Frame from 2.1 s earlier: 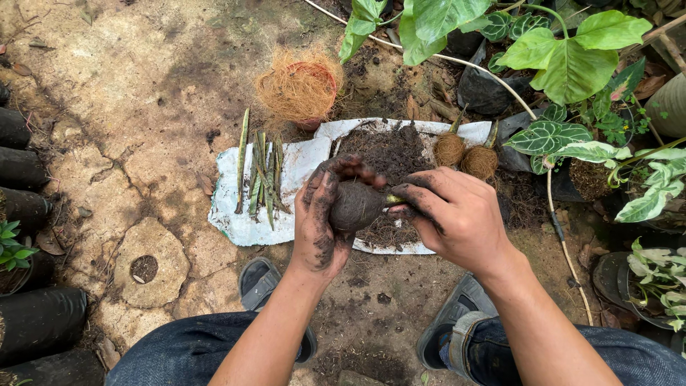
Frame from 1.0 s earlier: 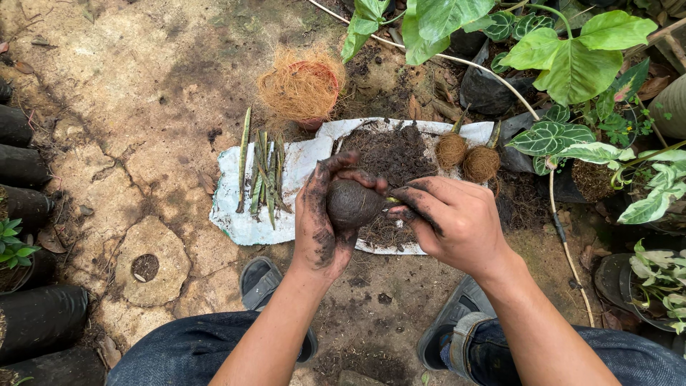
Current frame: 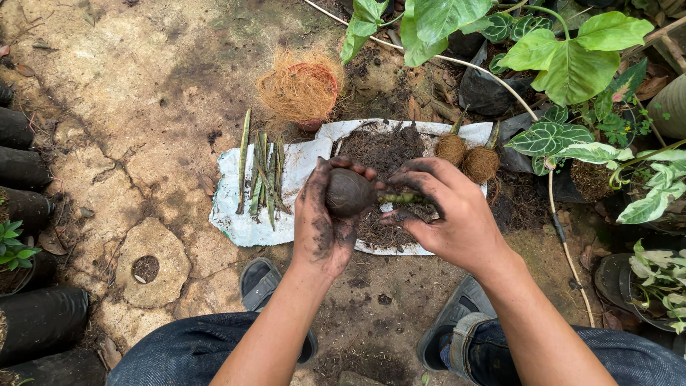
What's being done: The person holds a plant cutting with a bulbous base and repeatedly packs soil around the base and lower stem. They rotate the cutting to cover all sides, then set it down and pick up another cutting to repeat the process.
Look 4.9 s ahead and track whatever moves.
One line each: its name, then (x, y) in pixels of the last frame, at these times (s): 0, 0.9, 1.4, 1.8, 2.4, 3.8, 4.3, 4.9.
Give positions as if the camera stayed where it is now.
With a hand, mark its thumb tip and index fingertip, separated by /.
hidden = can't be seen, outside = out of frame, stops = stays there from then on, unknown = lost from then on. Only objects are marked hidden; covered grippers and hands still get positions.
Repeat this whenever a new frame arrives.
plant cutting with dark soil ball: (350, 193) (398, 223) (391, 208) (363, 182) (369, 182) (417, 209) (419, 206) (415, 217)
left hand: (320, 161)/(344, 163) (417, 263)/(416, 191) (408, 228)/(404, 185) (370, 188)/(361, 155) (365, 181)/(363, 158) (405, 214)/(408, 190) (408, 220)/(405, 185) (382, 205)/(422, 187)
right hand: (398, 219)/(401, 179) (404, 259)/(399, 160) (403, 274)/(410, 144) (449, 164)/(429, 154) (412, 209)/(421, 178) (466, 149)/(464, 142) (474, 144)/(467, 142) (462, 151)/(455, 145)

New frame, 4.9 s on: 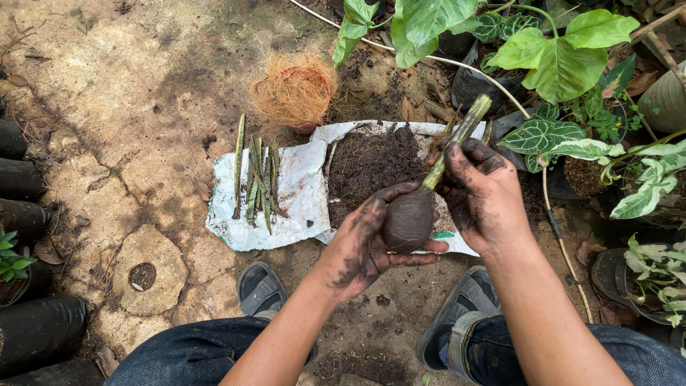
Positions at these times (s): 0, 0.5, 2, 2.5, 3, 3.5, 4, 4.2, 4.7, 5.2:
plant cutting with dark soil ball: (409, 218) (407, 227) (388, 233) (389, 233) (393, 232) (396, 236) (380, 237) (391, 234) (383, 236) (389, 229)
left hand: (375, 207)/(415, 188) (390, 205)/(419, 195) (361, 199)/(398, 202) (364, 200)/(401, 207) (361, 201)/(403, 200) (378, 209)/(409, 214) (340, 203)/(394, 208) (353, 196)/(407, 200) (357, 200)/(394, 208) (367, 202)/(393, 200)
right hand: (454, 150)/(447, 145) (442, 155)/(437, 153) (432, 164)/(421, 144) (429, 164)/(428, 151) (429, 164)/(432, 150) (427, 165)/(436, 155) (424, 166)/(420, 145) (439, 165)/(431, 141) (429, 167)/(424, 152) (437, 161)/(436, 150)

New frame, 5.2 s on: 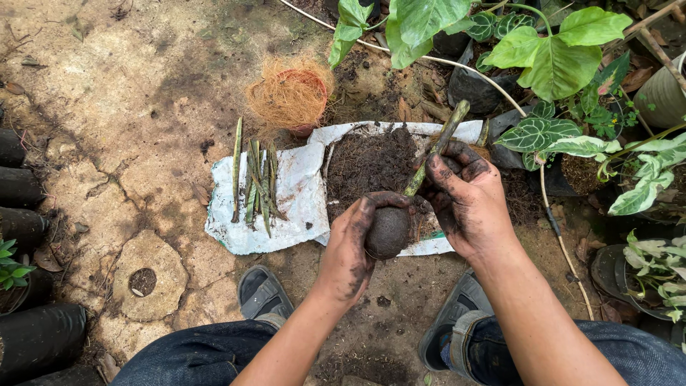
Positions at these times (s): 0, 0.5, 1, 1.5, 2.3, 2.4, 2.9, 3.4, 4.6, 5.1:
plant cutting with dark soil ball: (388, 229) (383, 233) (395, 231) (393, 234) (393, 235) (390, 235) (393, 234) (395, 234) (415, 227) (409, 227)
left hand: (365, 203)/(391, 200) (350, 196)/(395, 206) (376, 206)/(407, 207) (372, 205)/(404, 204) (356, 221)/(398, 211) (347, 208)/(399, 206) (366, 207)/(402, 210) (353, 208)/(405, 212) (407, 236)/(419, 218) (393, 230)/(412, 216)
right hand: (434, 161)/(433, 150) (419, 168)/(417, 151) (425, 167)/(430, 149) (423, 166)/(432, 150) (422, 166)/(418, 146) (424, 166)/(409, 146) (425, 166)/(422, 151) (422, 166)/(424, 151) (439, 156)/(440, 143) (432, 158)/(434, 148)

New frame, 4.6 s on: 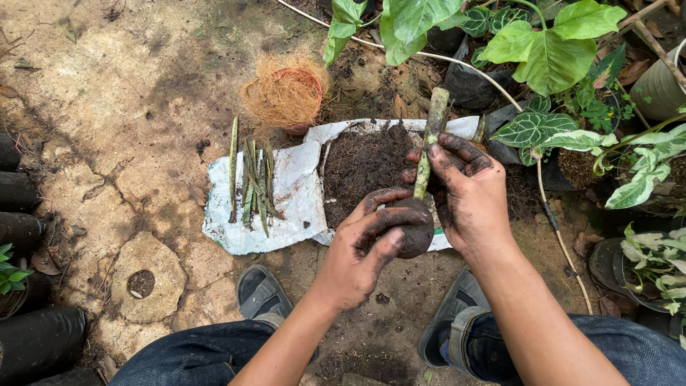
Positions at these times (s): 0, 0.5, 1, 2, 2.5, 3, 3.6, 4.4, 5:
plant cutting with dark soil ball: (412, 224) (405, 225) (390, 217) (397, 247) (396, 249) (403, 251) (396, 252) (347, 202) (350, 208)
left hand: (402, 234)/(415, 215) (389, 228)/(408, 214) (388, 216)/(390, 183) (397, 217)/(410, 219) (395, 211)/(415, 231) (388, 206)/(421, 228) (374, 204)/(414, 229) (321, 176)/(350, 181) (335, 184)/(354, 183)
right hand: (435, 152)/(435, 139) (428, 155)/(430, 144) (426, 155)/(432, 143) (401, 174)/(411, 159) (397, 176)/(409, 163) (403, 172)/(397, 163) (403, 176)/(394, 168) (353, 228)/(349, 185) (358, 237)/(345, 197)

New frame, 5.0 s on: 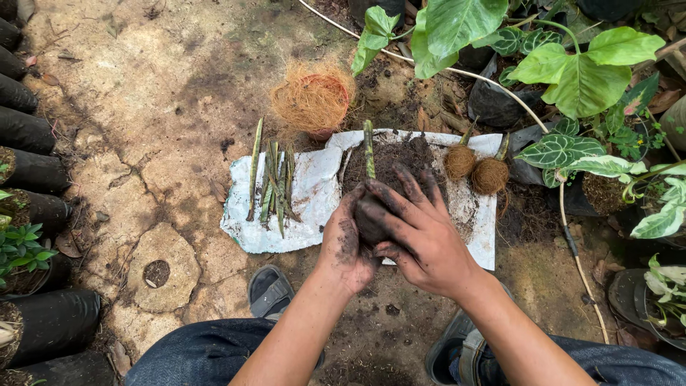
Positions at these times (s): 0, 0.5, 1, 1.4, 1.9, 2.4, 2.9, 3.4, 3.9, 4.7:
plant cutting with dark soil ball: (371, 216) (376, 213) (368, 205) (354, 211) (364, 201) (370, 188) (364, 209) (364, 216) (368, 219) (369, 222)
left hand: (357, 191)/(376, 192) (360, 184)/(381, 183) (348, 187)/(374, 188) (339, 182)/(357, 183) (342, 174)/(363, 155) (351, 177)/(361, 164) (344, 200)/(353, 190) (347, 208)/(355, 199) (352, 210)/(360, 201) (353, 214)/(356, 205)
right hand: (377, 245)/(368, 205) (379, 238)/(375, 202) (387, 242)/(373, 209) (377, 250)/(361, 214) (389, 228)/(378, 200) (413, 176)/(401, 161) (401, 193)/(399, 180) (406, 221)/(398, 196) (408, 219)/(400, 199) (410, 188)/(400, 180)

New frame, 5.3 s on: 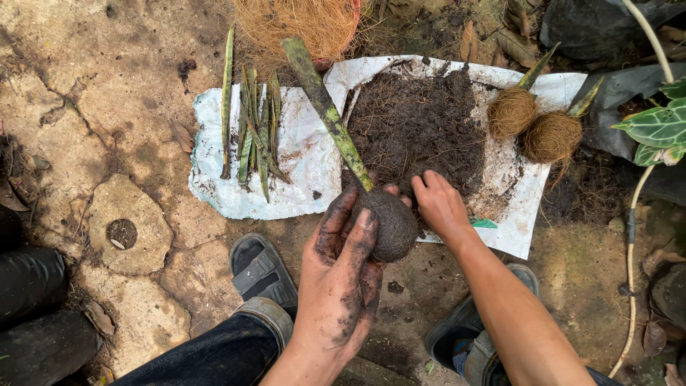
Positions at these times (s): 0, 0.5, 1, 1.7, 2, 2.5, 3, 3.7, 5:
clump of wet dark soil: hidden (433, 169) (432, 167) (433, 147) (435, 145) (432, 153) (433, 159) (426, 158) (433, 163)
left hand: (365, 216)/(364, 186) (372, 213)/(375, 186) (371, 219)/(364, 196) (363, 215)/(365, 193) (364, 213)/(369, 190) (370, 217)/(368, 194) (369, 220)/(369, 198) (371, 219)/(367, 199) (367, 222)/(363, 202)
right hand: (423, 184)/(413, 173) (430, 167)/(443, 136) (429, 170)/(430, 146) (428, 155)/(415, 136) (436, 172)/(424, 141) (432, 152)/(443, 120) (415, 168)/(425, 151) (423, 176)/(429, 134) (438, 148)/(436, 138)

